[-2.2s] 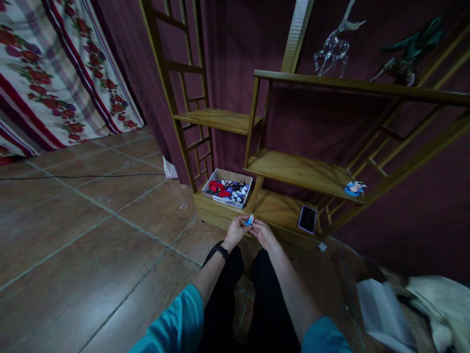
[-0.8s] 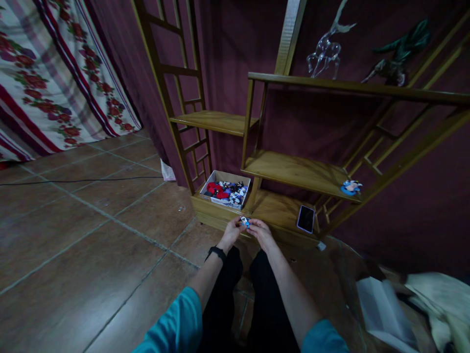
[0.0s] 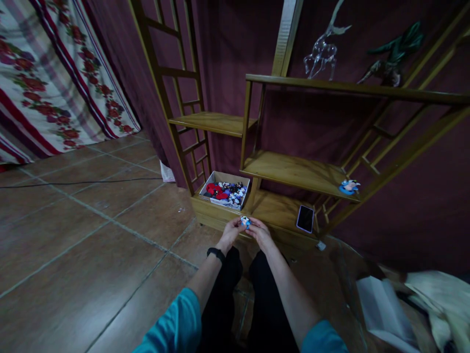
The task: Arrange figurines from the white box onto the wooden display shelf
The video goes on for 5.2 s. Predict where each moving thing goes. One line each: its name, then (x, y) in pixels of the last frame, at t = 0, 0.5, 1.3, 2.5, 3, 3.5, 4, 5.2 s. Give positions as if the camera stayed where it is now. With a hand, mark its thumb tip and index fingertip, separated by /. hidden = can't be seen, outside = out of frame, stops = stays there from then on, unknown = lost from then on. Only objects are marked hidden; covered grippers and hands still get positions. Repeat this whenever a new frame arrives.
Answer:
small cow figurine with blue base: (245, 223) (247, 223) (248, 223) (247, 223) (248, 224) (252, 224) (255, 224) (251, 223)

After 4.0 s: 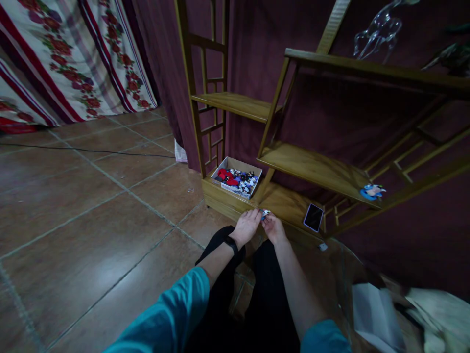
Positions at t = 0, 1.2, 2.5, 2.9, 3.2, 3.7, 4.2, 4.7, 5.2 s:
small cow figurine with blue base: (264, 214) (261, 212) (260, 216) (259, 232) (257, 250) (273, 230) (282, 182) (284, 163) (278, 161)
left hand: (259, 222)/(264, 216) (259, 217)/(257, 213) (262, 222)/(260, 218) (260, 241)/(259, 233) (258, 263)/(258, 250) (274, 241)/(267, 228) (283, 193)/(276, 183) (278, 169)/(280, 165) (270, 167)/(280, 166)
right hand: (266, 217)/(268, 212) (264, 215)/(264, 210) (265, 219)/(263, 216) (262, 236)/(261, 232) (264, 258)/(260, 252) (280, 237)/(275, 231) (282, 186)/(282, 183) (292, 170)/(290, 165) (290, 171)/(287, 165)

